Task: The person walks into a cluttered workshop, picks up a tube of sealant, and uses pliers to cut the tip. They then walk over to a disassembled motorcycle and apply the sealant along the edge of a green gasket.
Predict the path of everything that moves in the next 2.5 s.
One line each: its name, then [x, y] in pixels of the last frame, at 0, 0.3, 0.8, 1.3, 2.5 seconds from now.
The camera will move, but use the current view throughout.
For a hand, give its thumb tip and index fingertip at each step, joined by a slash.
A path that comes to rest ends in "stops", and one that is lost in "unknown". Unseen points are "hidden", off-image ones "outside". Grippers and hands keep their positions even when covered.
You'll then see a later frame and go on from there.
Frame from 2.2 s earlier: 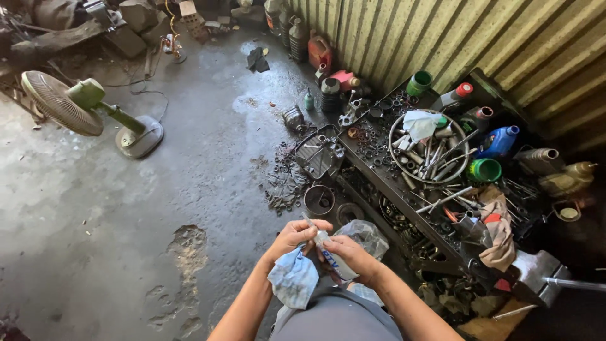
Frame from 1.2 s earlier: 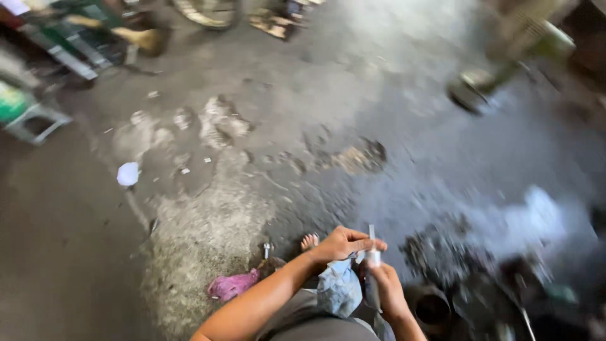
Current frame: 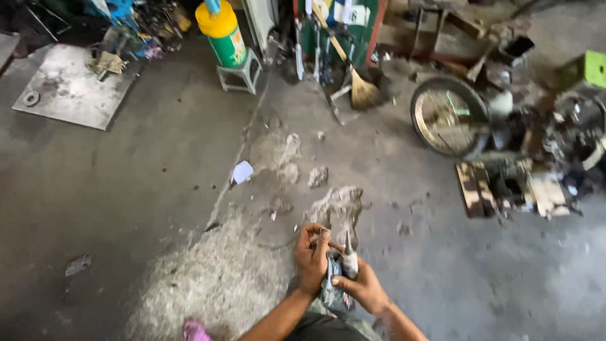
white sealant tube: [349, 262] [361, 197] [425, 119] [434, 105] [430, 73]
light blue rag: [333, 286] [340, 216] [396, 126] [401, 108] [414, 65]
left hand: [326, 234]/[324, 231] [319, 160]/[325, 164] [320, 61]/[323, 62] [331, 8]/[329, 6] [400, 76]/[412, 69]
right hand: [334, 277]/[333, 255] [344, 203]/[346, 194] [406, 117]/[409, 117] [419, 101]/[424, 101] [424, 66]/[425, 68]

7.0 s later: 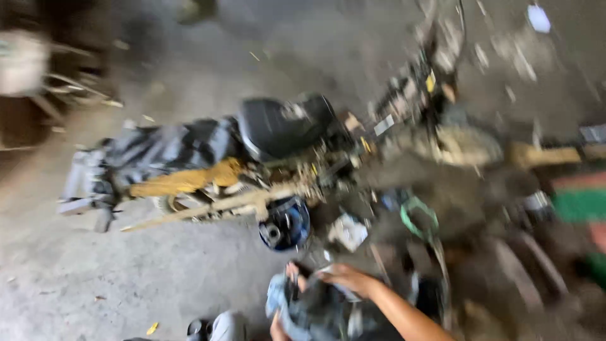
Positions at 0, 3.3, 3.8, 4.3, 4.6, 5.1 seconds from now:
white sealant tube: [336, 281] [426, 70] [435, 13] [522, 89] [543, 114] [467, 145]
green gasket: [419, 219] [419, 219] [444, 26] [537, 95] [513, 115] [454, 147]
right hand: [323, 274]/[319, 272] [421, 74]/[429, 71] [430, 18]/[438, 15] [520, 79]/[536, 75] [537, 106]/[549, 108] [456, 138]/[463, 140]

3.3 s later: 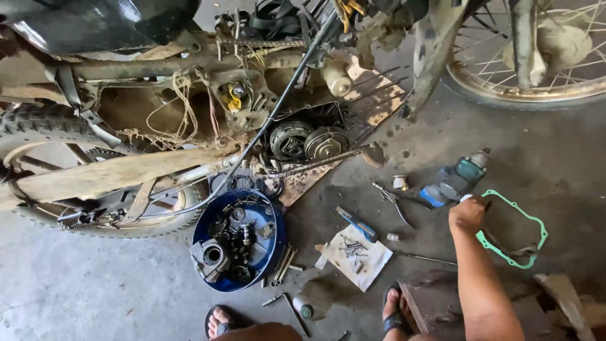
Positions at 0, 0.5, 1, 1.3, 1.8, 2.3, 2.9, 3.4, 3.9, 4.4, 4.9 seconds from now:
white sealant tube: [466, 199] [485, 125] outside outside outside outside outside outside outside outside outside
green gasket: [511, 229] [499, 146] outside outside outside outside outside outside outside outside outside
right hand: [457, 203]/[472, 201] [476, 130]/[488, 129] outside outside outside outside outside outside outside outside outside

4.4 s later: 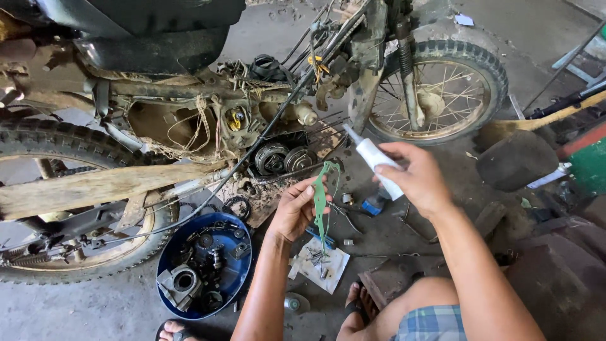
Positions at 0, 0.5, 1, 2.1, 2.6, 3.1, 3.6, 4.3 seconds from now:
white sealant tube: [379, 166] [386, 149] [374, 155] [380, 151] [359, 145] [374, 155] [350, 164] [329, 201]
green gasket: [323, 202] [321, 203] [323, 212] [321, 209] [320, 208] [320, 207] [313, 205] [311, 174]
left hand: [311, 187]/[323, 178] [309, 187]/[321, 178] [311, 193]/[322, 186] [309, 192]/[320, 182] [308, 192]/[319, 182] [307, 191]/[318, 182] [306, 185]/[313, 178] [324, 185]/[323, 182]
right hand: [377, 171]/[375, 150] [399, 134]/[394, 133] [391, 127]/[381, 133] [393, 118]/[389, 128] [381, 128]/[380, 134] [383, 128]/[383, 125] [364, 143]/[358, 140] [333, 180]/[332, 181]

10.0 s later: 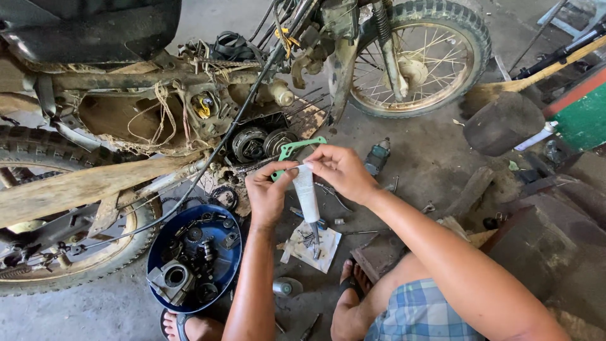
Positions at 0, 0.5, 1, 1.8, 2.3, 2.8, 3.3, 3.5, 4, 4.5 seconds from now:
white sealant tube: [306, 194] [310, 192] [308, 190] [307, 190] [313, 191] [312, 191] [324, 195] [325, 197] [329, 197] [332, 190]
green gasket: [298, 153] [295, 158] [290, 154] [292, 155] [289, 163] [292, 158] [289, 177] [291, 180] [300, 174] [301, 172]
left hand: [294, 173]/[295, 164] [296, 175]/[296, 165] [294, 167]/[294, 163] [294, 172]/[292, 165] [295, 173]/[293, 167] [296, 173]/[295, 167] [297, 183]/[296, 177] [298, 187]/[297, 180] [303, 184]/[301, 177] [307, 183]/[306, 175]
right hand: [310, 165]/[307, 165] [307, 165]/[305, 167] [303, 162]/[305, 162] [307, 165]/[304, 162] [306, 166]/[305, 163] [309, 174]/[306, 168] [311, 194]/[310, 185] [313, 199]/[316, 191] [313, 195]/[319, 189] [322, 189]/[322, 181]

